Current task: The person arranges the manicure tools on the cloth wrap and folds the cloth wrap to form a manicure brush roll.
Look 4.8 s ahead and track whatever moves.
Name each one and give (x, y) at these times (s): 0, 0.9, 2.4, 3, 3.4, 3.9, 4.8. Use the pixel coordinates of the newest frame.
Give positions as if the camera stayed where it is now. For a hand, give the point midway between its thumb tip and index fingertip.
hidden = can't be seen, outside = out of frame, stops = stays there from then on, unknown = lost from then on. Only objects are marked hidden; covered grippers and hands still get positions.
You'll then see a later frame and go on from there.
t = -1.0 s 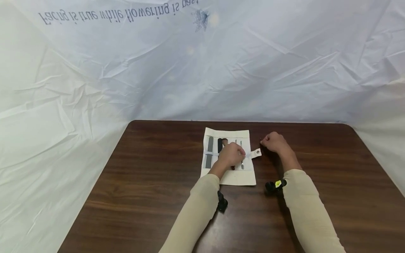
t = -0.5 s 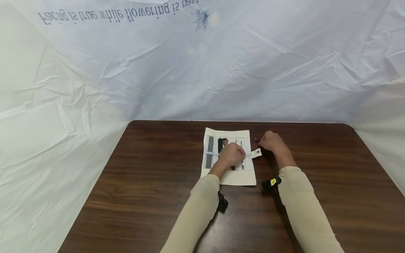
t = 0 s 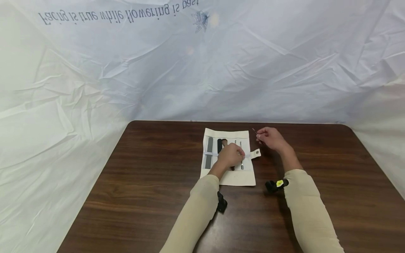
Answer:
cream cloth tool wrap: (228, 157) (228, 157) (228, 157) (227, 157) (229, 158) (236, 157) (234, 157)
thin red cuticle tool: (256, 135) (247, 138) (247, 157) (247, 157) (248, 156) (241, 140) (231, 138)
left hand: (246, 157) (246, 157) (237, 146) (206, 131) (208, 137) (204, 169) (206, 168)
right hand: (259, 135) (248, 126) (255, 148) (257, 181) (260, 182) (268, 146) (268, 168)

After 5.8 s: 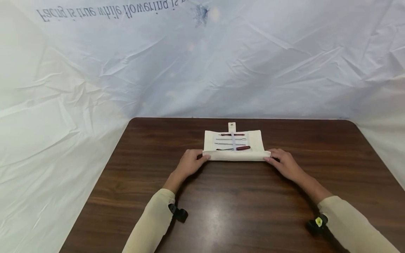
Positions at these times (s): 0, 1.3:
right hand: (268, 161) (263, 153)

